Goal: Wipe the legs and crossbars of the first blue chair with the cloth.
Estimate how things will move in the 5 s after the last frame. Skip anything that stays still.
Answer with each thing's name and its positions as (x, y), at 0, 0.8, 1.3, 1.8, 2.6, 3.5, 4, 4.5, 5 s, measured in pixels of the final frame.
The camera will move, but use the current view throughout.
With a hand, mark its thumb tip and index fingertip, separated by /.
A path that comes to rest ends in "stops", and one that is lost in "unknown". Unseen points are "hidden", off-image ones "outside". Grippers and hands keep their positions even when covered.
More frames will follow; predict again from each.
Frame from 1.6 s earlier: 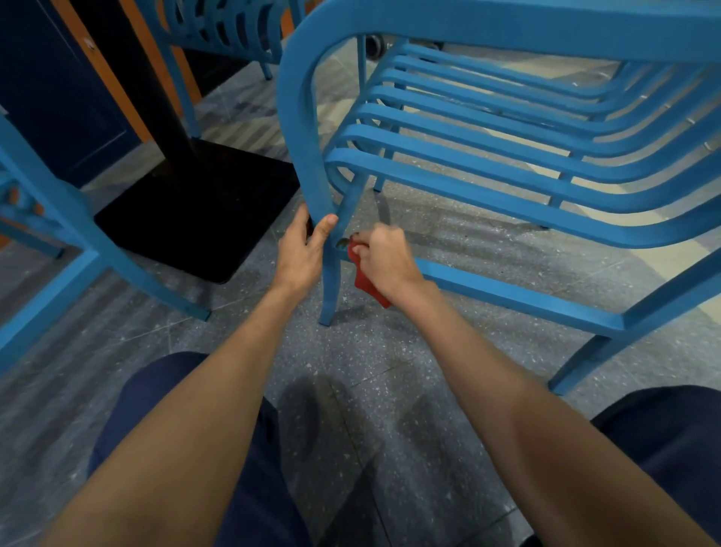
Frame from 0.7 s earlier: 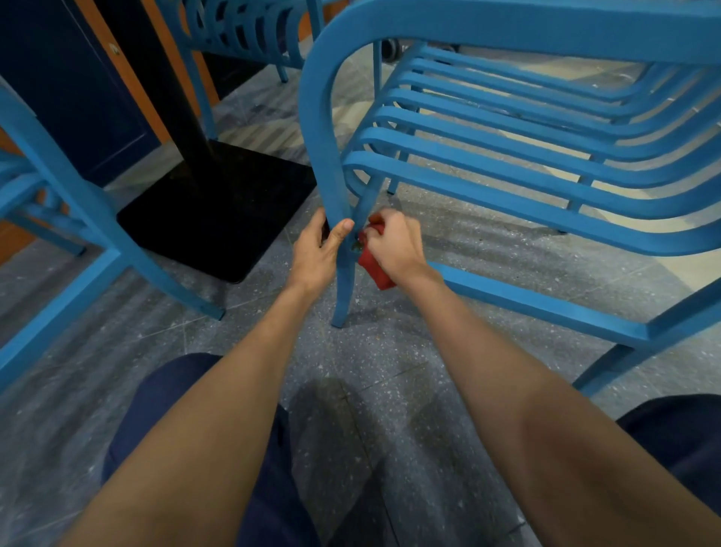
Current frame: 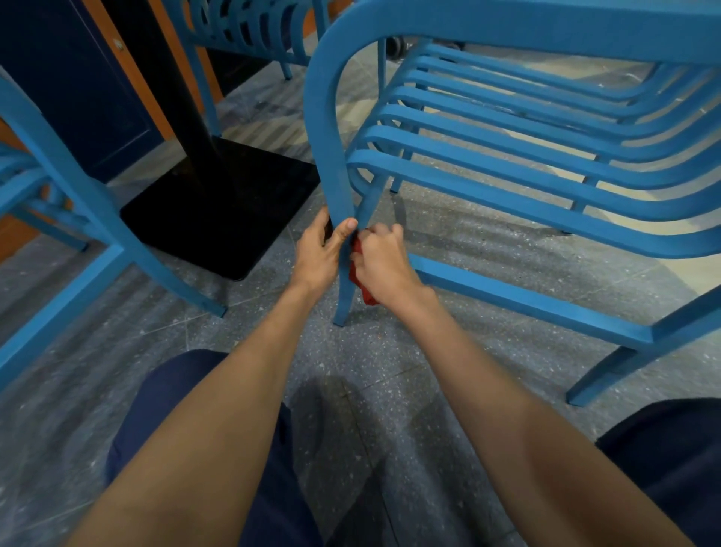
red cloth: (360, 272) (396, 259) (413, 283) (394, 263) (411, 272) (402, 301) (352, 278) (358, 266) (363, 272)
left hand: (356, 217)/(355, 209) (356, 218)/(356, 205) (357, 218)/(358, 207) (355, 220)/(354, 210) (355, 220)/(353, 210) (386, 254)/(390, 257) (350, 263)/(328, 256) (369, 257)/(336, 242) (373, 263)/(338, 249)
right hand: (362, 249)/(362, 239) (398, 261)/(386, 253) (406, 266)/(388, 262) (389, 268)/(377, 248) (408, 257)/(400, 256) (386, 250)/(382, 248) (413, 273)/(405, 246) stops

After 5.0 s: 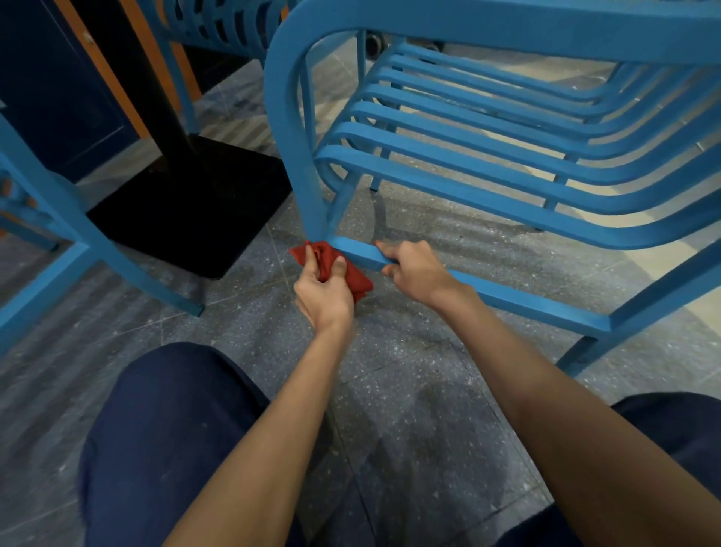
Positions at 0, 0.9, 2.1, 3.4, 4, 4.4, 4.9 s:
red cloth: (333, 267) (385, 288) (426, 289) (477, 312) (490, 318) (536, 332) (526, 329)
left hand: (343, 258)/(309, 244) (393, 276)/(362, 257) (422, 262)/(422, 256) (421, 270)/(423, 255) (420, 273)/(432, 259) (532, 293)/(533, 281) (548, 294)/(538, 304)
right hand: (387, 265)/(378, 239) (412, 266)/(381, 242) (411, 282)/(440, 281) (470, 298)/(493, 306) (485, 305)/(512, 309) (551, 322)/(566, 330) (535, 320)/(547, 324)

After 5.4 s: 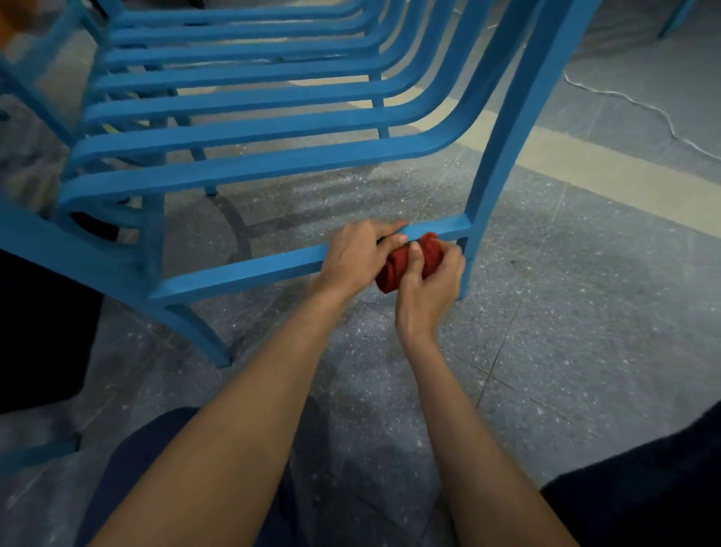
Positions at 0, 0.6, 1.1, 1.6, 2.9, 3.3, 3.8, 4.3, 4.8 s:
red cloth: (407, 263) (451, 313) (448, 318) (451, 304) (452, 293) (454, 294) (453, 291) (451, 283) (456, 277)
left hand: (405, 234)/(405, 218) (410, 236)/(410, 219) (467, 236)/(464, 213) stops
right hand: (420, 244)/(431, 241) (455, 297)/(469, 285) (459, 307)/(459, 301) (464, 296)/(467, 293) (461, 286)/(469, 283) (464, 287)/(473, 284) (460, 280)/(470, 279) (453, 272)/(468, 272) (459, 262)/(475, 262)

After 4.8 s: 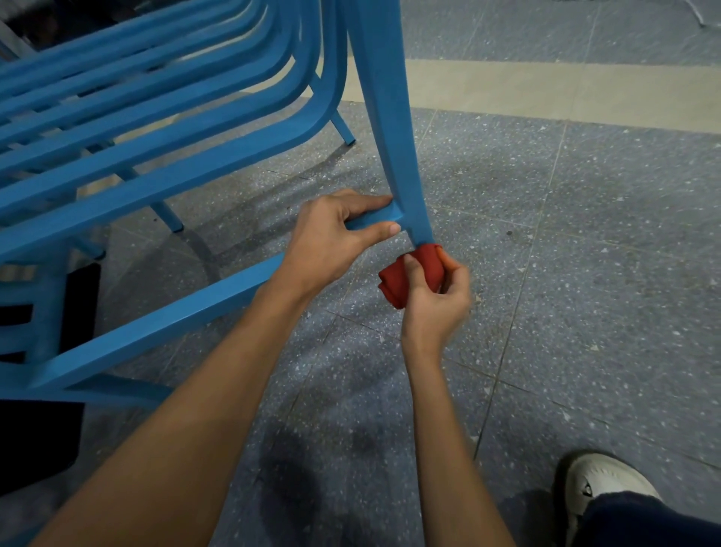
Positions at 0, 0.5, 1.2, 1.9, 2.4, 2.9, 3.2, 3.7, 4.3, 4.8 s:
red cloth: (411, 275) (415, 269) (427, 257) (426, 230) (414, 267) (475, 296) (463, 291) (465, 281) (460, 273) (458, 270)
left hand: (398, 225)/(390, 194) (400, 225)/(389, 195) (400, 225)/(388, 194) (400, 224)/(389, 194) (382, 224)/(392, 199) (416, 214)/(404, 201) (419, 213)/(412, 196) stops
right hand: (408, 256)/(432, 251) (419, 246)/(437, 240) (438, 237)/(462, 230) (434, 211)/(454, 188) (408, 256)/(433, 247) (479, 278)/(470, 270) (466, 272)/(449, 272) (458, 260)/(466, 257) (452, 256)/(444, 251) (447, 253)/(439, 249)

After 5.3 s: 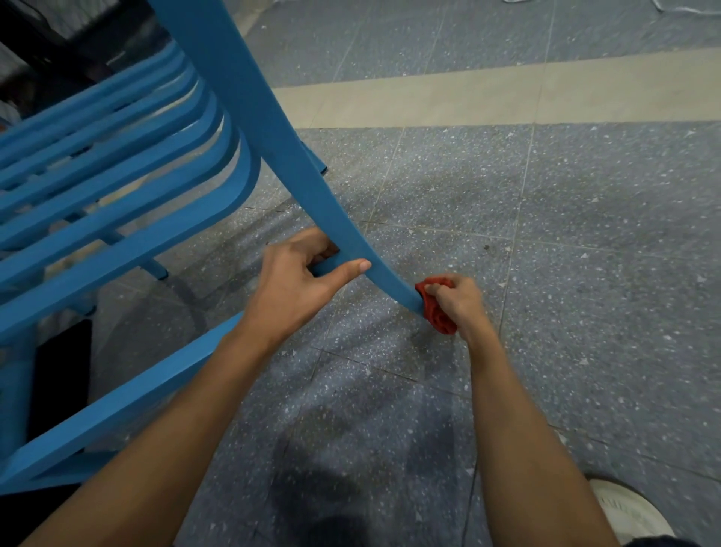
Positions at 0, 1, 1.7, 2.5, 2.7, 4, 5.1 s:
red cloth: (436, 305) (432, 302) (423, 292) (386, 240) (408, 281) (396, 351) (397, 318)
left hand: (368, 259)/(358, 243) (367, 260)/(359, 243) (368, 259)/(359, 242) (371, 263)/(361, 244) (370, 259)/(357, 245) (398, 341)/(386, 333) (409, 318)/(397, 294)
right hand: (427, 284)/(424, 283) (423, 285)/(417, 283) (410, 272)/(403, 271) (367, 213)/(355, 203) (400, 262)/(391, 253) (433, 320)/(427, 307) (428, 326)/(388, 288)

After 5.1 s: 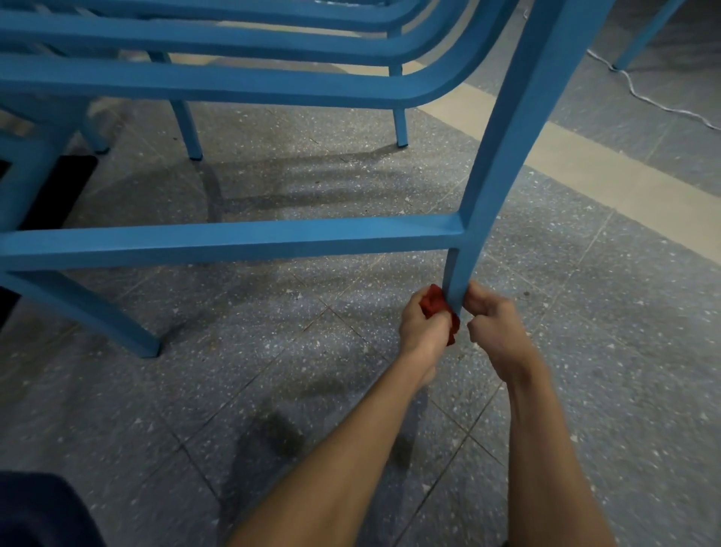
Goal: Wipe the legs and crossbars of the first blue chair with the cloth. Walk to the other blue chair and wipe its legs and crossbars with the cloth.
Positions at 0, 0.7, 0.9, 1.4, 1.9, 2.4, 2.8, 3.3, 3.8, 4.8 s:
red cloth: (439, 311) (442, 291) (452, 282) (453, 285) (439, 323) (372, 336) hidden hidden hidden hidden
left hand: (452, 317)/(451, 289) (455, 305)/(451, 276) (466, 298)/(457, 258) (466, 309)/(442, 253) (434, 339)/(443, 296) (413, 356)/(389, 292) unknown
right hand: (467, 333)/(444, 279) (464, 328)/(447, 275) (458, 327)/(445, 286) (450, 317)/(444, 288) (483, 341)/(478, 304) (412, 297)/(399, 321) unknown

